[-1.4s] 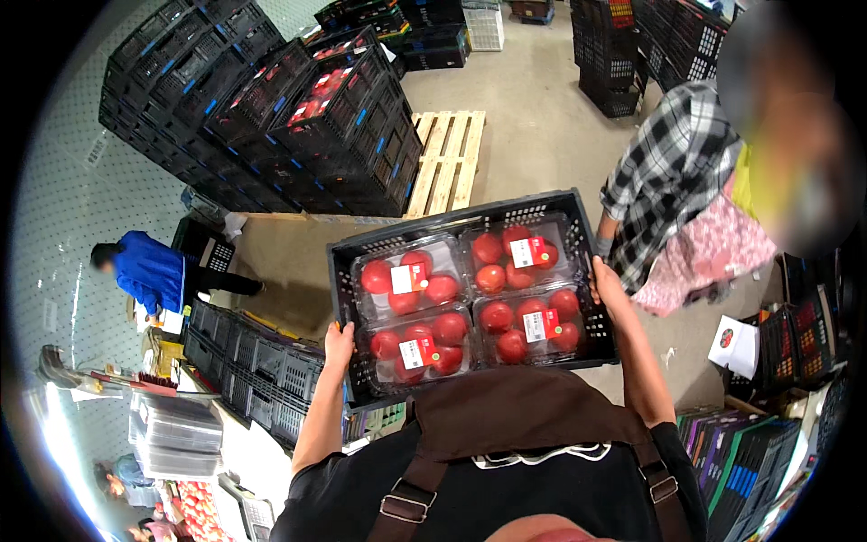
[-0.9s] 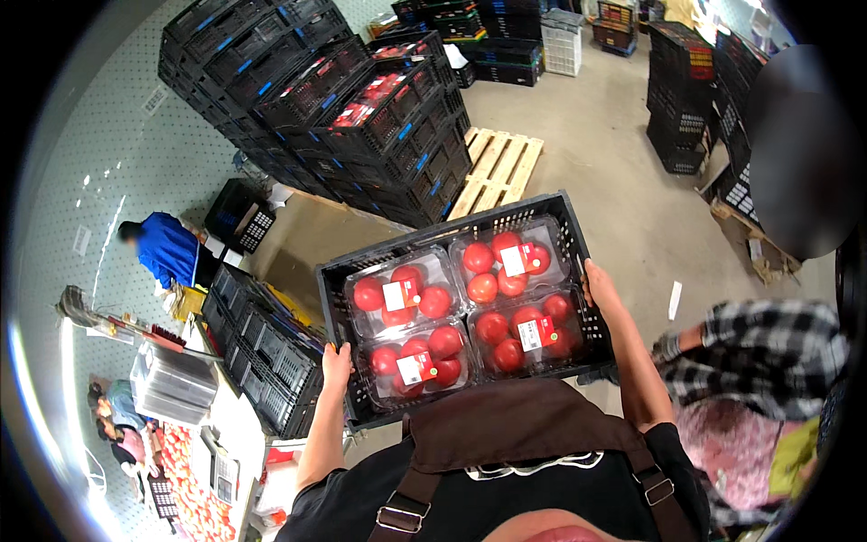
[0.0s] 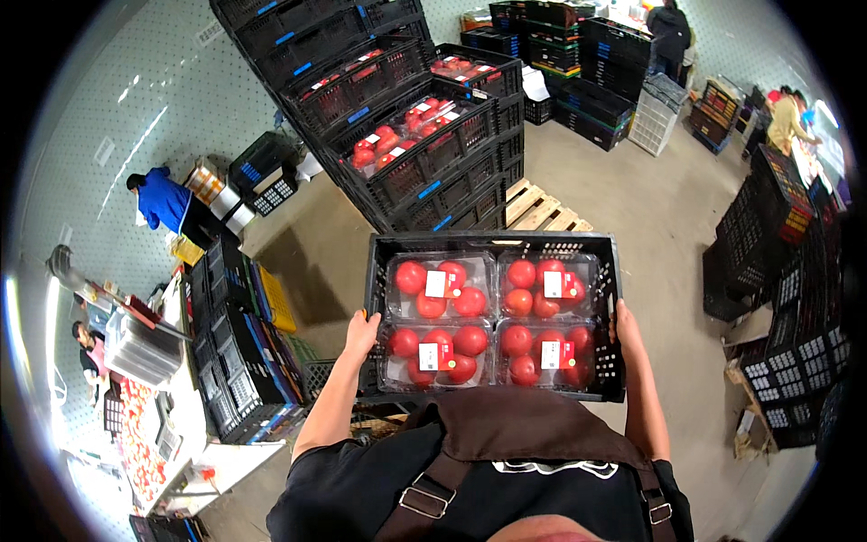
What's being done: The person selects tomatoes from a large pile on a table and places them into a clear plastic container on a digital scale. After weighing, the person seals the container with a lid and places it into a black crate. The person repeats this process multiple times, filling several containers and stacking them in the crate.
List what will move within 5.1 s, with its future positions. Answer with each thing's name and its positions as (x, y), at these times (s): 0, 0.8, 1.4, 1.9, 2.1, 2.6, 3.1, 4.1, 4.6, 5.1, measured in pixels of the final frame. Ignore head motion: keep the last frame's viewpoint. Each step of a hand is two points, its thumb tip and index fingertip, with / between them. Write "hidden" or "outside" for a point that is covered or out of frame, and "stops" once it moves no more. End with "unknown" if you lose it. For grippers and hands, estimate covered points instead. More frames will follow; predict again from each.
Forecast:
black crate of packaged tomatoes: (494, 320) (497, 297) (527, 308) (525, 304) (526, 308) (518, 312) (500, 302) (484, 292) (485, 300) (485, 300)
left hand: (376, 315)/(369, 322) (379, 368)/(377, 374) (454, 380)/(453, 386) (465, 370)/(465, 376) (471, 374)/(470, 380) (462, 367)/(462, 373) (445, 349)/(443, 359) (451, 346)/(440, 352) (585, 375)/(579, 378) (564, 392)/(565, 400)
right hand: (620, 299)/(611, 319) (576, 237)/(578, 257) (588, 263)/(596, 266) (580, 257)/(588, 260) (579, 261)/(589, 266) (571, 266)/(578, 268) (553, 257)/(563, 257) (575, 260)/(579, 255) (603, 332)/(601, 329) (593, 308)/(588, 304)

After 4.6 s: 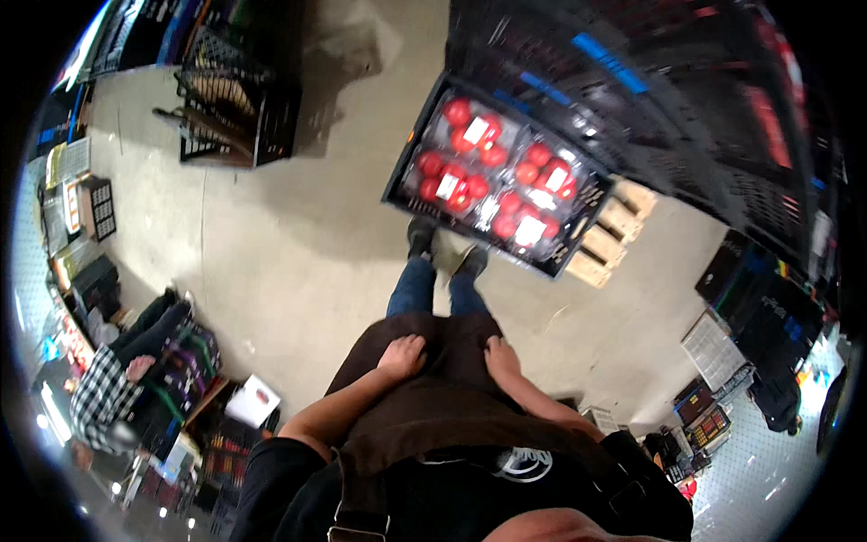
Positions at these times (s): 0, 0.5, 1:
left hand: (426, 357)/(421, 349) (400, 337)/(396, 333) (374, 409)/(380, 408)
right hand: (486, 352)/(490, 347) (511, 340)/(517, 327) (462, 301)/(473, 292)

